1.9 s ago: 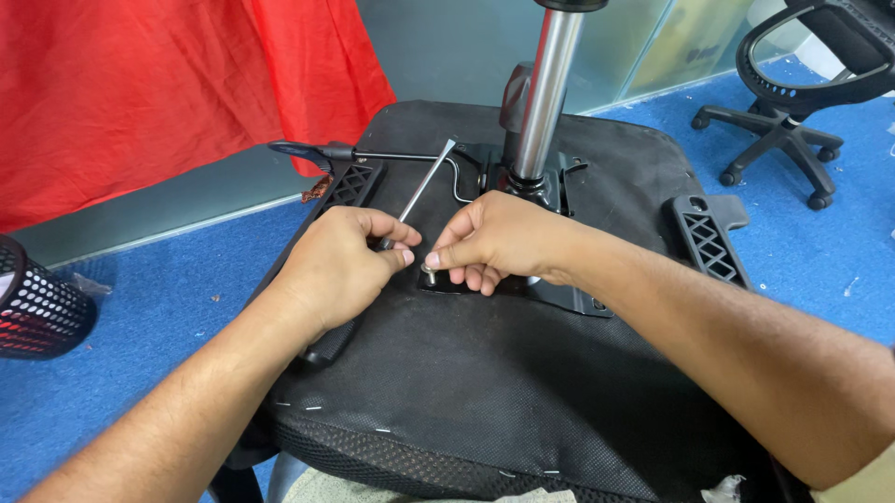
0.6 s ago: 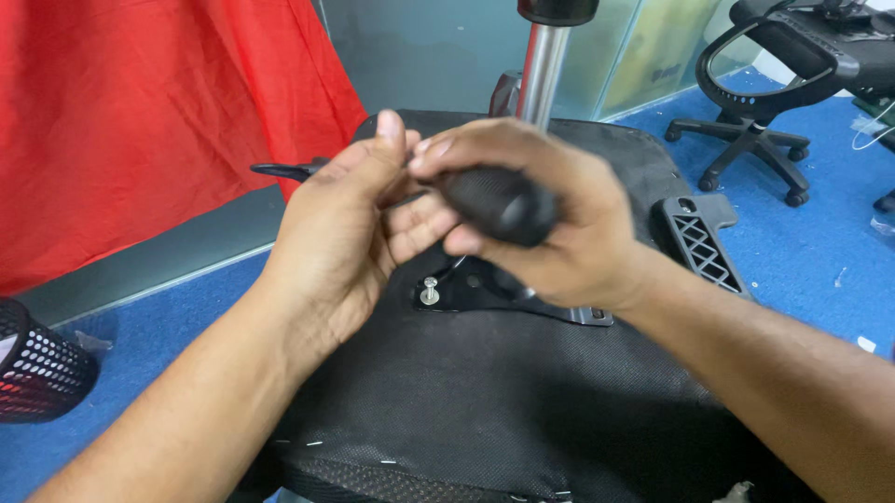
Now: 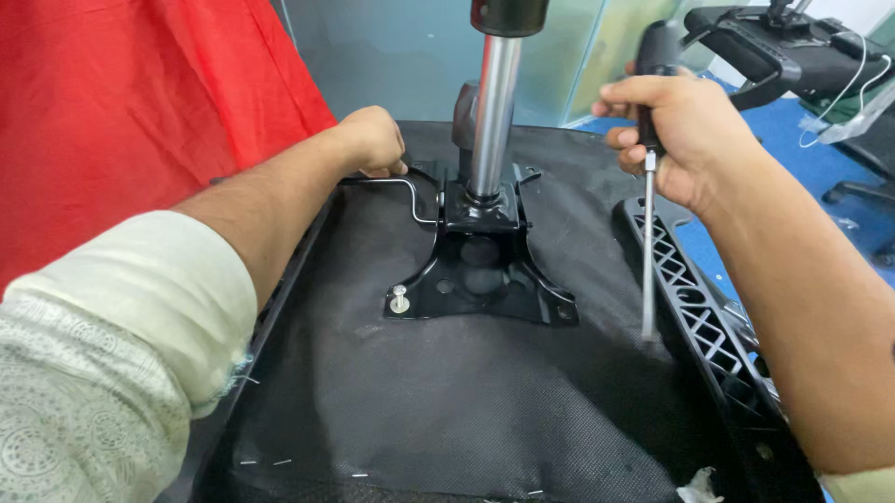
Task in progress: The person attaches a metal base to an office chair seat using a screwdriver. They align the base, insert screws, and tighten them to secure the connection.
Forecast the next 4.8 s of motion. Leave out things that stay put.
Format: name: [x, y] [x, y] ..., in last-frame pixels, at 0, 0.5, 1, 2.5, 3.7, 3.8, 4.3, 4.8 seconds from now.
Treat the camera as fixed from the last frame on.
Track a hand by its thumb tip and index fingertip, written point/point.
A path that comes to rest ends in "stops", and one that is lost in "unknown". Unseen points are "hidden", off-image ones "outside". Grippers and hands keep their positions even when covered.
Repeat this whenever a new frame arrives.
black-handled screwdriver: [650, 156] [570, 226] [582, 255] [628, 215] [586, 229] [551, 215] [449, 178] [367, 158]
silver screw with washer: [399, 299] [399, 299] [399, 299] [399, 299] [399, 299] [399, 299] [378, 310] [372, 306]
left hand: [406, 173]/[397, 168] [404, 171]/[412, 157] [407, 175]/[417, 161] [412, 176]/[423, 161] [385, 224]/[388, 212] [376, 284]/[385, 264] [381, 327]/[379, 302] [381, 322]/[379, 307]
right hand: [612, 78]/[630, 75] [503, 197]/[493, 153] [477, 224]/[493, 195] [573, 172]/[560, 148] [521, 149]/[506, 130] [495, 116]/[482, 113] outside/[433, 1] outside

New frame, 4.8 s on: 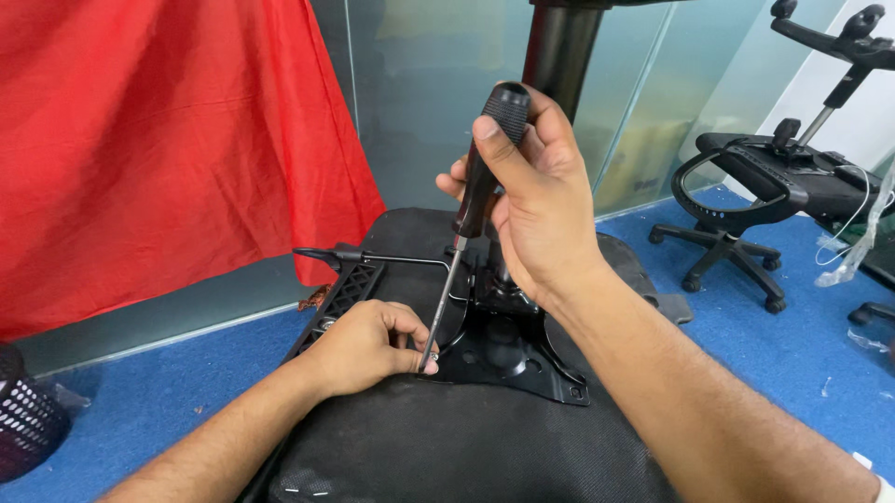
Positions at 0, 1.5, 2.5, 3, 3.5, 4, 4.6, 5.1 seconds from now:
black-handled screwdriver: [464, 233] [489, 226] [465, 215] [454, 219] [455, 220] [468, 223] [462, 219] [456, 221]
right hand: [488, 122]/[492, 95] [545, 124]/[542, 82] [475, 112]/[471, 69] [476, 95]/[447, 62] [477, 95]/[448, 60] [490, 106]/[456, 78] [459, 114]/[442, 84] [462, 98]/[440, 91]

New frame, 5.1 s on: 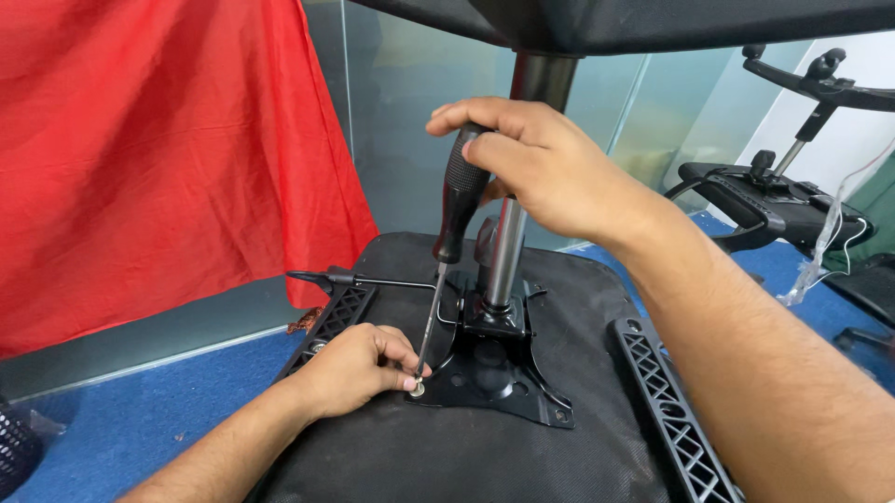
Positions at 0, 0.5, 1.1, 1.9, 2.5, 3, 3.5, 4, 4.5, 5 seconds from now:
black-handled screwdriver: [446, 257] [450, 260] [444, 260] [456, 263] [459, 262] [453, 268] [451, 265] [458, 270] [454, 269] [450, 268]
right hand: [451, 141]/[430, 133] [448, 156]/[440, 137] [442, 157]/[426, 143] [452, 148]/[462, 165] [443, 161]/[466, 151] [453, 178]/[459, 160] [441, 167]/[434, 150] [451, 180]/[451, 160] [443, 174]/[450, 165] [449, 181]/[434, 142]

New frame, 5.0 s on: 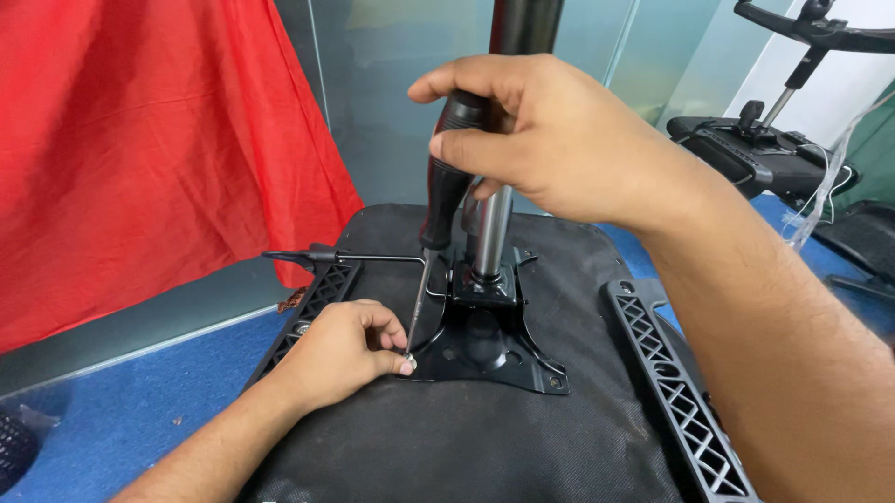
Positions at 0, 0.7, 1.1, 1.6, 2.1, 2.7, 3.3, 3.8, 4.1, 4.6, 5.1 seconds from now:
black-handled screwdriver: [435, 240] [437, 238] [431, 240] [419, 240] [405, 238] [417, 232] [425, 246] [419, 241] [431, 236] [440, 240] [437, 241]
right hand: [429, 144]/[411, 101] [412, 133]/[420, 116] [423, 136]/[413, 108] [403, 135]/[391, 111] [387, 123]/[374, 105] [413, 133]/[412, 119] [421, 127]/[401, 108] [401, 123]/[384, 104] [413, 140]/[452, 136] [422, 130]/[466, 140] [422, 138]/[435, 132]

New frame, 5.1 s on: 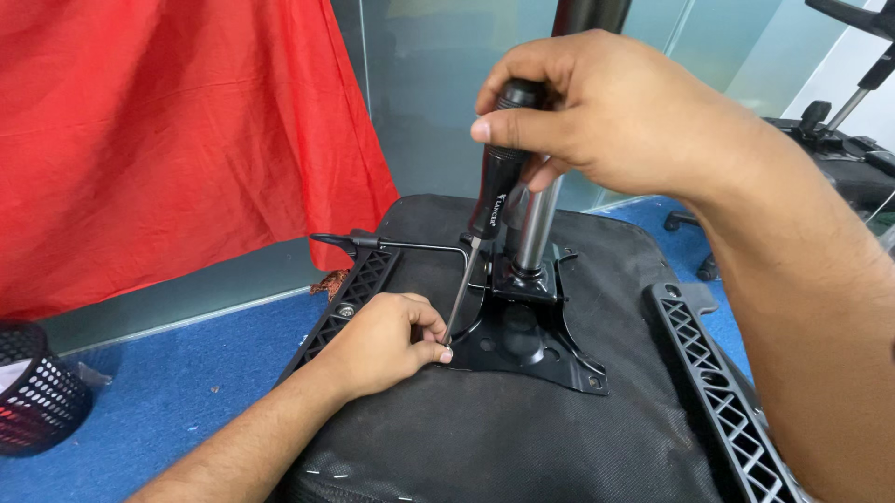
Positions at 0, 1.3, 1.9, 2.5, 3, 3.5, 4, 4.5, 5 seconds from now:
black-handled screwdriver: [482, 231] [490, 229] [492, 229] [491, 232] [478, 233] [472, 232] [460, 235] [462, 232] [477, 234]
left hand: [448, 357]/[437, 347] [445, 352]/[441, 346] [449, 356]/[441, 346] [437, 350]/[433, 340] [434, 352]/[432, 344] [440, 364]/[427, 345] [437, 364]/[427, 350] [428, 365]/[430, 353] [433, 371]/[420, 355]
right hand: [477, 126]/[487, 122] [493, 114]/[523, 140] [489, 119]/[490, 126] [515, 129]/[502, 119] [517, 155]/[472, 102] [493, 118]/[470, 97] [476, 101]/[459, 122] [485, 112]/[460, 117] [497, 115]/[483, 132]

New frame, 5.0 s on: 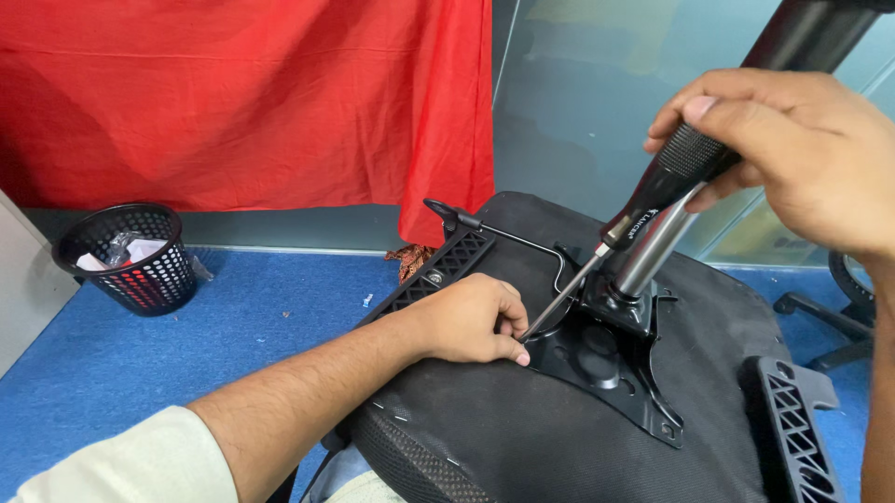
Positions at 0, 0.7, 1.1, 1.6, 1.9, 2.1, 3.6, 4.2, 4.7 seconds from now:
black-handled screwdriver: [614, 238] [620, 243] [622, 230] [627, 228] [636, 232] [640, 230] [635, 239] [631, 233] [637, 227]
left hand: [519, 360]/[509, 342] [526, 351]/[520, 337] [535, 356]/[525, 340] [530, 344]/[526, 340] [530, 344]/[529, 339] [530, 343]/[528, 338] [532, 343]/[524, 335] stops
right hand: [684, 116]/[653, 132] [702, 125]/[653, 106] [679, 105]/[676, 124] [682, 81]/[702, 137] [694, 102]/[685, 106] [687, 134]/[689, 92] [686, 126]/[678, 132] [679, 122]/[667, 104] [682, 121]/[665, 89]

